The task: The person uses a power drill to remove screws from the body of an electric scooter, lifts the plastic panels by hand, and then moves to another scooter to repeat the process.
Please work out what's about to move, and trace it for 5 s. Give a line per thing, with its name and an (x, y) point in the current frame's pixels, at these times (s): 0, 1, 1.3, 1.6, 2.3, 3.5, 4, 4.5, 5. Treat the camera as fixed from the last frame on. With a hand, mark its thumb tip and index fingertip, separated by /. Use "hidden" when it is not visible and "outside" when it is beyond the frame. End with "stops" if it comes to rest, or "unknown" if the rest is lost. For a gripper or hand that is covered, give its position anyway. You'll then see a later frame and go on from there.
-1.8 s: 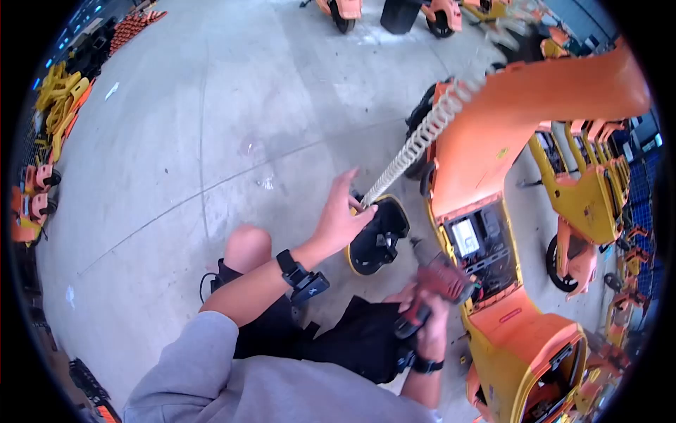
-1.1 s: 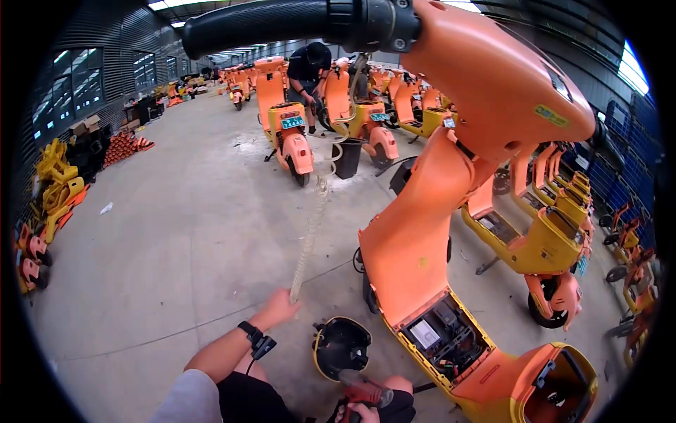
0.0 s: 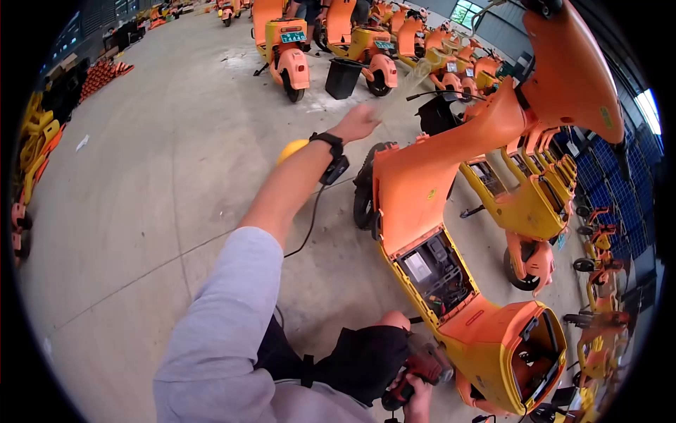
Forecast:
red and black power drill: (425, 365) (372, 308) (333, 290) (304, 288) (323, 259) (348, 217) (349, 217) (353, 217) (355, 214)
yellow helmet with coiled tether: (293, 151) (304, 194) stops
left hand: (382, 122)/(377, 118) (238, 164)/(227, 159) (323, 332)/(330, 313) (315, 304)/(319, 291) (337, 274)/(337, 270) (344, 232)/(337, 223) (346, 231)/(338, 224) (347, 232)/(341, 222) (348, 228)/(341, 216)
right hand: (410, 379)/(407, 367) (353, 328)/(356, 322) (318, 311)/(332, 295) (319, 322)/(330, 291) (353, 247)/(350, 254) (371, 246)/(392, 237) (373, 246)/(389, 240) (374, 249)/(397, 237) (374, 247)/(390, 240)

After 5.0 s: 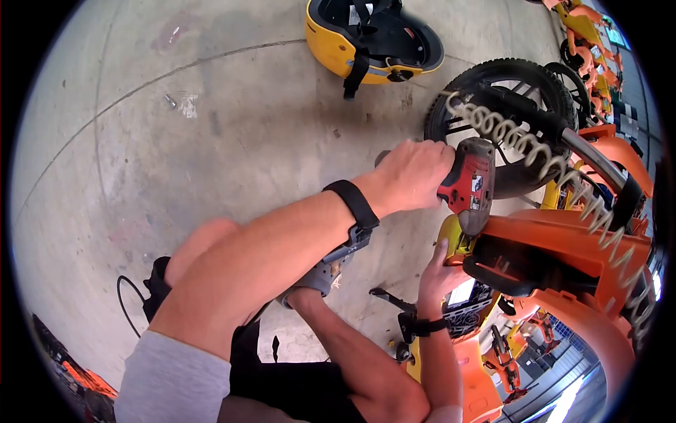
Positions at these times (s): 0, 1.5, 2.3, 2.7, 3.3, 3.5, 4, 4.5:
red and black power drill: (468, 184) (453, 182) (460, 181) (460, 186) (458, 184) (462, 179) (453, 181) (429, 190)
left hand: (435, 196)/(439, 163) (428, 206)/(422, 170) (432, 200)/(434, 164) (435, 196)/(435, 169) (434, 199)/(435, 163) (437, 197)/(434, 159) (429, 196)/(427, 161) (410, 219)/(405, 184)
right hand: (443, 241)/(471, 248) (447, 240)/(467, 247) (442, 241)/(469, 247) (442, 242)/(473, 247) (442, 247)/(478, 252) (448, 263)/(486, 262) (464, 248)/(446, 231) (442, 279)/(432, 273)

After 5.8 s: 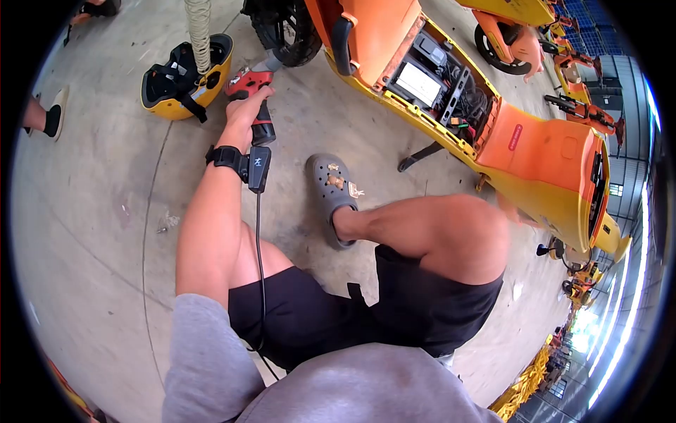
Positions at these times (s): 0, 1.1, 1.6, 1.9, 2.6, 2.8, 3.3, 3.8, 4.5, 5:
red and black power drill: (251, 90) (296, 130) (328, 145) (391, 150) (396, 113) (460, 92) (417, 115) (397, 130) (376, 199) (195, 258)
left hand: (274, 88)/(263, 95) (313, 117)/(302, 136) (329, 155)/(327, 170) (395, 184)/(381, 169) (401, 144)/(391, 129) (460, 127)/(454, 113) (428, 154)/(415, 148) (400, 159)/(390, 130) (395, 232)/(383, 208) (190, 251)/(198, 231)
right hand: (407, 236)/(399, 234) (583, 186)/(595, 186) (586, 197)/(587, 204) (584, 198)/(586, 203) (589, 200)/(588, 203) (587, 199)/(585, 202) (586, 201)/(585, 202) (587, 201)/(585, 203) (590, 203)/(588, 205) (592, 189)/(583, 205)

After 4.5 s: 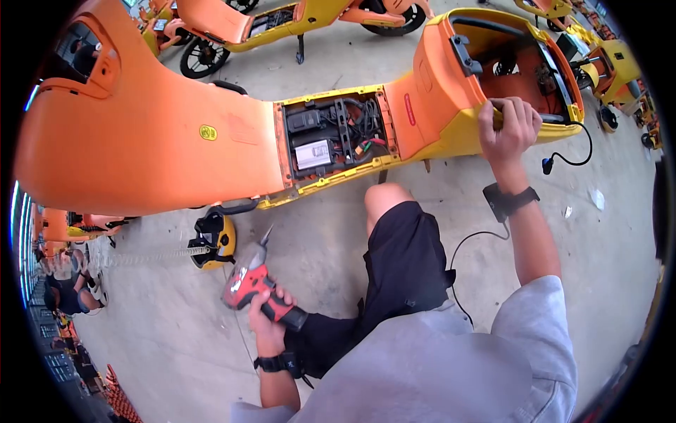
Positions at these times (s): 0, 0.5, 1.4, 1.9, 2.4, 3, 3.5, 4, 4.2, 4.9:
red and black power drill: (251, 283) (237, 331) (238, 339) (237, 342) (237, 342) (236, 344) (234, 393) outside outside outside
left hand: (265, 293)/(273, 280) (232, 328)/(235, 319) (229, 332)/(235, 324) (229, 335)/(233, 326) (228, 335)/(235, 326) (230, 337)/(236, 330) unknown
right hand: (490, 102)/(494, 105) (478, 85)/(494, 109) (474, 87)/(492, 111) (470, 85)/(490, 106) (475, 89)/(491, 106) (469, 99)/(488, 104) unknown

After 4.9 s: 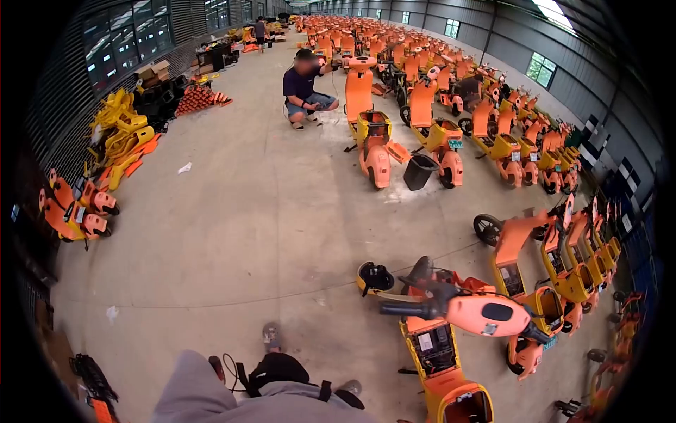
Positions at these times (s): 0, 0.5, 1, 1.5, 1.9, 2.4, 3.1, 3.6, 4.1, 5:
red and black power drill: (217, 368) (217, 291) (215, 284) (254, 226) (278, 194) (315, 165) (411, 165) (459, 178) (505, 227) (489, 248)
left hand: (228, 365)/(224, 366) (212, 303)/(208, 304) (210, 290)/(205, 290) (246, 233)/(240, 232) (269, 198)/(266, 197) (306, 160)/(306, 163) (404, 160)/(403, 161) (455, 172)/(454, 171) (505, 216)/(506, 223) (497, 238)/(492, 251)
right hand: (397, 420)/(394, 421) (353, 387)/(353, 390) (342, 363)/(342, 363) (344, 331)/(343, 334) (315, 304)/(314, 309) (328, 265)/(324, 269) (400, 242)/(395, 246) (420, 204)/(414, 205) (446, 231)/(443, 231) (487, 243)/(480, 250)

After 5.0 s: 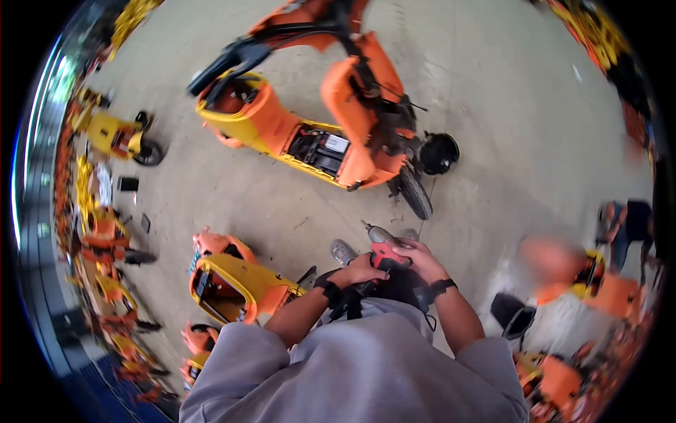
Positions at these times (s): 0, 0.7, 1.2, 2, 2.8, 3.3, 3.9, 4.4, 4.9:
red and black power drill: (387, 252) (375, 222) (352, 217) (347, 212) (348, 213) (342, 215) (338, 223) (377, 225) (392, 240)
left hand: (388, 275)/(376, 260) (374, 239)/(363, 226) (340, 226)/(343, 212) (333, 217)/(339, 204) (332, 218)/(338, 205) (330, 217)/(338, 205) (328, 231)/(333, 215) (373, 239)/(365, 226) (354, 187)/(351, 189)
right hand: (398, 246)/(395, 241) (380, 221)/(382, 223) (354, 216)/(356, 225) (347, 214)/(349, 220) (359, 198)/(362, 197) (356, 189)/(359, 192) (366, 196)/(364, 198) (376, 231)/(374, 228) (388, 238)/(387, 239)

